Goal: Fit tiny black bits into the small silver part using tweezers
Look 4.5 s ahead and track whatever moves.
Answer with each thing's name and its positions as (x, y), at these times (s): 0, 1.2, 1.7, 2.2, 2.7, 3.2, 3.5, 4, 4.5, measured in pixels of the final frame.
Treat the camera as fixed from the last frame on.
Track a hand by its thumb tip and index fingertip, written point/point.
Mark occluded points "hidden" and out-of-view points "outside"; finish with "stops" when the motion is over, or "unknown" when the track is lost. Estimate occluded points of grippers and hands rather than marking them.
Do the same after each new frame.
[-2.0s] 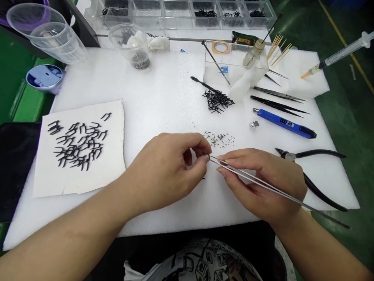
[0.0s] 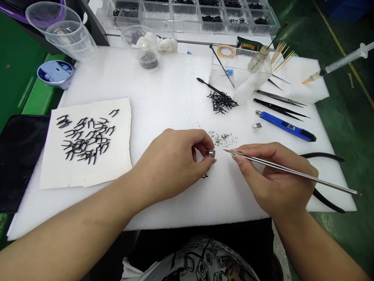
long silver tweezers: (289, 171) (287, 172) (286, 173) (286, 173) (285, 176) (281, 176) (280, 178) (289, 158) (282, 154)
left hand: (212, 158)/(211, 155) (213, 158)/(210, 155) (211, 159)/(209, 155) (212, 158)/(210, 154) (210, 158)/(209, 155) (211, 157)/(213, 156) (212, 154)/(212, 157) (211, 151)/(212, 154) (208, 145)/(217, 147)
right hand: (236, 159)/(240, 153) (231, 163)/(235, 159) (233, 163)/(235, 159) (232, 163)/(235, 158) (232, 163)/(234, 158) (232, 163)/(234, 159) (231, 165)/(232, 162) (244, 148)/(247, 142) (240, 146)/(243, 143)

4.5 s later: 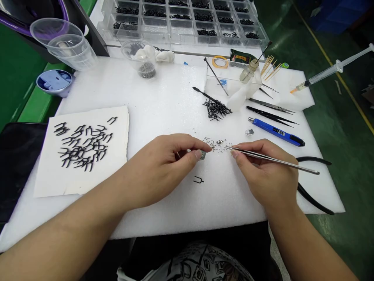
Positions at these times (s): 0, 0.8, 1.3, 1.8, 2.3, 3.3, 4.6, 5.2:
long silver tweezers: (272, 159) (272, 158) (275, 173) (274, 173) (272, 174) (273, 182) (217, 202) (274, 99)
small silver metal part: (202, 155) (205, 158) (208, 157) (209, 157) (209, 158) (208, 159) (199, 145) (189, 137)
black U-shaped clip: (199, 180) (199, 180) (199, 180) (199, 180) (199, 180) (199, 180) (199, 180) (217, 117)
left hand: (203, 152)/(212, 153) (210, 162)/(208, 161) (210, 162)/(208, 160) (211, 163)/(209, 160) (209, 163)/(208, 161) (208, 159)/(209, 160) (204, 153)/(202, 146) (194, 143)/(193, 139)
right hand: (234, 152)/(237, 149) (234, 151)/(237, 150) (228, 167)/(232, 161) (227, 166)/(230, 162) (226, 166)/(229, 161) (224, 168)/(226, 166) (218, 186)/(200, 170) (218, 126)/(215, 108)

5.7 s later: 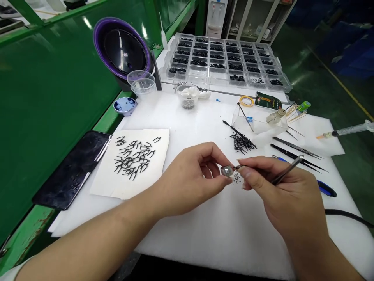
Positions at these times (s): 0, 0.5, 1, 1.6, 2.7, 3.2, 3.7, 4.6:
long silver tweezers: (283, 173) (259, 177) (269, 167) (264, 173) (266, 179) (252, 182) (247, 185) (245, 179)
small silver metal part: (227, 171) (224, 168) (225, 171) (224, 171) (226, 175) (226, 177) (222, 179) (221, 178)
black U-shaped clip: (237, 167) (235, 166) (236, 164) (236, 175) (235, 177) (232, 179) (229, 180) (227, 179)
left hand: (232, 179)/(228, 171) (232, 177)/(227, 170) (231, 178)/(228, 174) (227, 173)/(231, 168) (228, 178)/(233, 174) (223, 176)/(227, 181) stops
right hand: (239, 168)/(239, 160) (241, 172)/(234, 167) (237, 168)/(234, 171) (241, 177)/(240, 183) (238, 183)/(236, 188) (239, 185)/(236, 191) (236, 187)/(227, 188) (233, 184)/(227, 188)

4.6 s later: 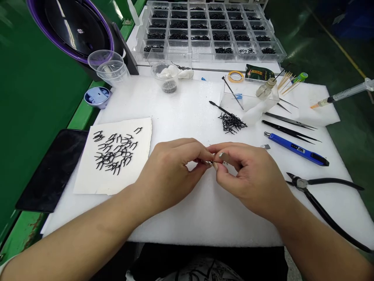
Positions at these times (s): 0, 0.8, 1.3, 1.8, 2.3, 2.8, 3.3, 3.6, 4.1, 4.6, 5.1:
long silver tweezers: (231, 161) (228, 159) (237, 154) (254, 141) (245, 147) (246, 154) (263, 145) (252, 156) (323, 144) (269, 135) (267, 133)
small silver metal part: (209, 163) (208, 158) (202, 154) (207, 180) stops
black U-shaped clip: (213, 163) (214, 160) (219, 158) (223, 144) (213, 144) (208, 148) (110, 151) (112, 183) hidden hidden hidden
left hand: (206, 162)/(211, 163) (205, 160)/(212, 161) (200, 158)/(208, 154) (209, 168)/(216, 167) (218, 149)/(215, 163) (213, 149)/(208, 162) (131, 142)/(139, 153) (113, 179)/(118, 189) (100, 184)/(103, 194) (202, 192)/(211, 180) (205, 186)/(204, 191)
right hand: (220, 167)/(213, 172) (221, 164)/(215, 170) (225, 160)/(225, 168) (227, 149)/(223, 152) (219, 148)/(216, 158) (213, 156)/(208, 150) (231, 145)/(236, 157) (230, 152)/(253, 172) (349, 121)/(270, 138) (241, 134)/(236, 132) (229, 138)/(228, 136)

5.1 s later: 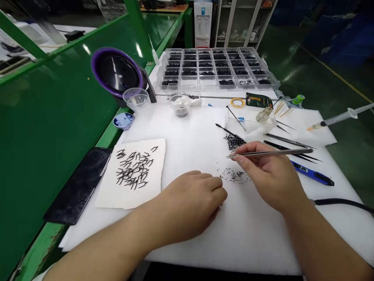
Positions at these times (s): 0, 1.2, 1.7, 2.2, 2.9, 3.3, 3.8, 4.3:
long silver tweezers: (270, 153) (257, 167) (256, 166) (262, 163) (268, 158) (269, 158) (270, 157) (277, 159)
left hand: (216, 202)/(215, 207) (220, 196)/(215, 182) (220, 195)/(215, 183) (221, 197)/(220, 176) (229, 211)/(229, 179) (218, 207)/(220, 179) (221, 215)/(222, 179) (214, 201)/(217, 181)
right hand: (237, 156)/(236, 155) (230, 169)/(226, 168) (230, 168)/(226, 169) (234, 166)/(231, 166) (238, 160)/(237, 160) (240, 161)/(237, 160) stops

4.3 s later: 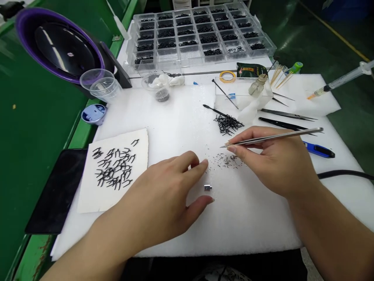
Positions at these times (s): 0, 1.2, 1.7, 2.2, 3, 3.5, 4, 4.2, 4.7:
long silver tweezers: (271, 137) (261, 140) (250, 137) (247, 139) (269, 145) (270, 158) (272, 159) (271, 166) (270, 182)
small silver metal part: (207, 187) (207, 187) (207, 187) (207, 187) (199, 163) stops
left hand: (205, 193)/(207, 170) (205, 191)/(209, 172) (197, 176)/(198, 173) (202, 192)/(201, 186) (196, 169)/(196, 163) (199, 167)/(199, 161) (202, 166)/(203, 161) (201, 166)/(202, 160) (201, 163)/(203, 160)
right hand: (231, 146)/(229, 145) (229, 149)/(226, 149) (224, 144)/(219, 141) (222, 145)/(218, 143) (223, 150)/(220, 146) (220, 164)/(218, 160) (218, 164)/(215, 163) (218, 168)/(212, 165) (217, 173)/(207, 170)

